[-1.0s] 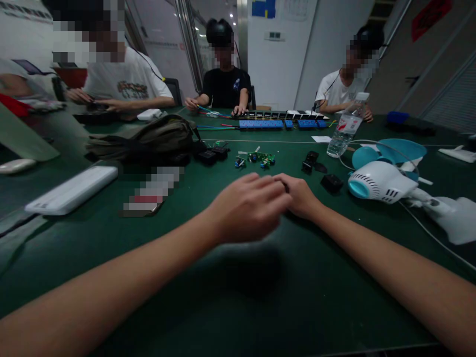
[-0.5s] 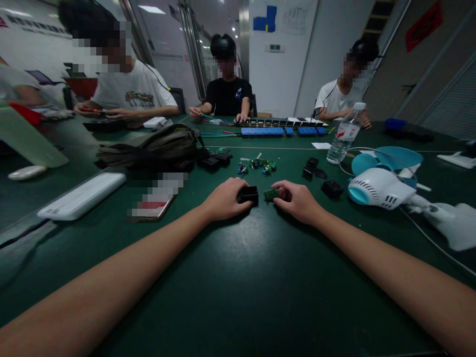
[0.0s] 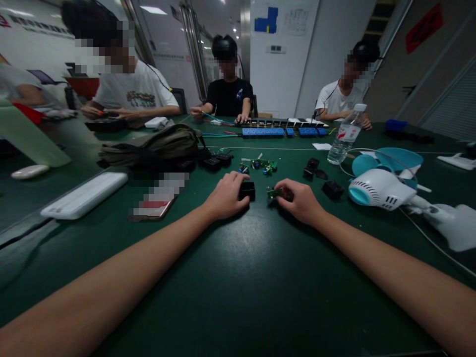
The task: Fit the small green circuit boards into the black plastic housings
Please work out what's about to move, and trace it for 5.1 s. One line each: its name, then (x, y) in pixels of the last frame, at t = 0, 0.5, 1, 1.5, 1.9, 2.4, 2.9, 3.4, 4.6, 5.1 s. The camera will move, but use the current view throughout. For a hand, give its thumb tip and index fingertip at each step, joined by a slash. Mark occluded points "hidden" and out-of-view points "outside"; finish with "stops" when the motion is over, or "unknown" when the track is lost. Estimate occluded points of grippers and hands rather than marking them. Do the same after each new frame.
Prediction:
small green circuit board: (274, 193) (268, 195) (269, 195) (268, 194) (268, 195) (267, 195) (264, 191) (270, 193) (268, 200) (267, 201)
left hand: (250, 197)/(251, 183) (261, 200)/(260, 201) (262, 200)/(259, 205) (264, 199)/(259, 206) (264, 199)/(259, 206) (265, 203)/(259, 206) (262, 197)/(254, 206) (258, 198)/(260, 196) (265, 209)/(261, 202) (264, 209)/(261, 201)
right hand: (278, 198)/(275, 194) (274, 202)/(274, 198) (273, 202)/(272, 193) (274, 202)/(271, 193) (273, 202)/(272, 194) (273, 202)/(272, 193) (273, 199)/(272, 189) (272, 197)/(270, 205) (270, 211)/(268, 201) (270, 209)/(268, 201)

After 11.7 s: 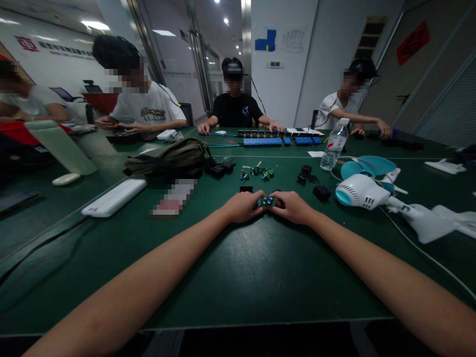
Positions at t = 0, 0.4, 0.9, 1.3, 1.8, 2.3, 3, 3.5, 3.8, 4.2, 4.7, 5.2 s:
left hand: (263, 209)/(263, 202) (263, 209)/(263, 202) (263, 209)/(263, 202) (263, 209)/(263, 202) (263, 210)/(263, 203) (263, 209)/(263, 203) (263, 203)/(264, 192) (254, 188)/(250, 180) (252, 196)/(248, 185) (254, 198)/(250, 189) (252, 198)/(253, 189) (252, 198)/(255, 188)
right hand: (270, 209)/(268, 203) (271, 209)/(268, 203) (271, 210)/(268, 203) (270, 210)/(268, 204) (270, 209)/(267, 202) (271, 209)/(267, 201) (271, 202)/(267, 193) (269, 199)/(268, 190) (279, 197)/(275, 191) (280, 196)/(276, 189) (283, 193)/(282, 187) (286, 191)/(284, 187)

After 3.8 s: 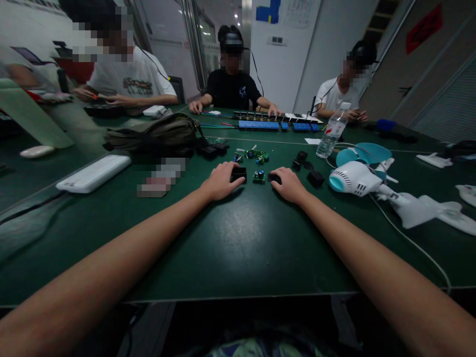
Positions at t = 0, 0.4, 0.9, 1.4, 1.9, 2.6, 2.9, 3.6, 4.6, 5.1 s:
flat black plastic housing cover: (274, 178) (277, 177) (278, 176) (276, 175) (276, 173) (268, 171) (264, 176) stops
left hand: (244, 179)/(241, 168) (246, 181)/(243, 173) (245, 181)/(246, 172) (245, 181)/(247, 171) (243, 181)/(246, 171) (257, 182)/(260, 164) (259, 182)/(261, 172) stops
right hand: (272, 182)/(269, 176) (273, 181)/(270, 174) (277, 178)/(276, 171) (279, 175)/(278, 172) (278, 177)/(274, 173) (270, 177)/(269, 166) (267, 181)/(266, 170) stops

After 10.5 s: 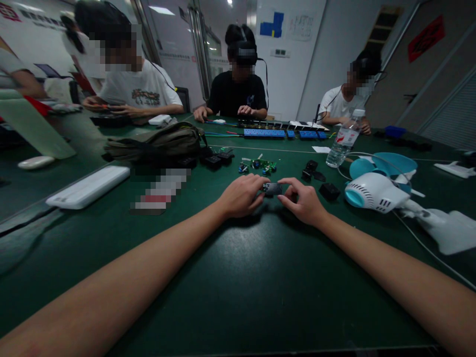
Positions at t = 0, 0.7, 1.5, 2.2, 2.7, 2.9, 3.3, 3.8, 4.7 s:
right hand: (279, 197)/(277, 186) (279, 197)/(277, 187) (279, 198)/(277, 188) (279, 198)/(276, 186) (280, 197)/(278, 196) (279, 198)/(279, 199) (280, 197)/(279, 196) (281, 196)/(279, 189) (283, 194)/(282, 197)

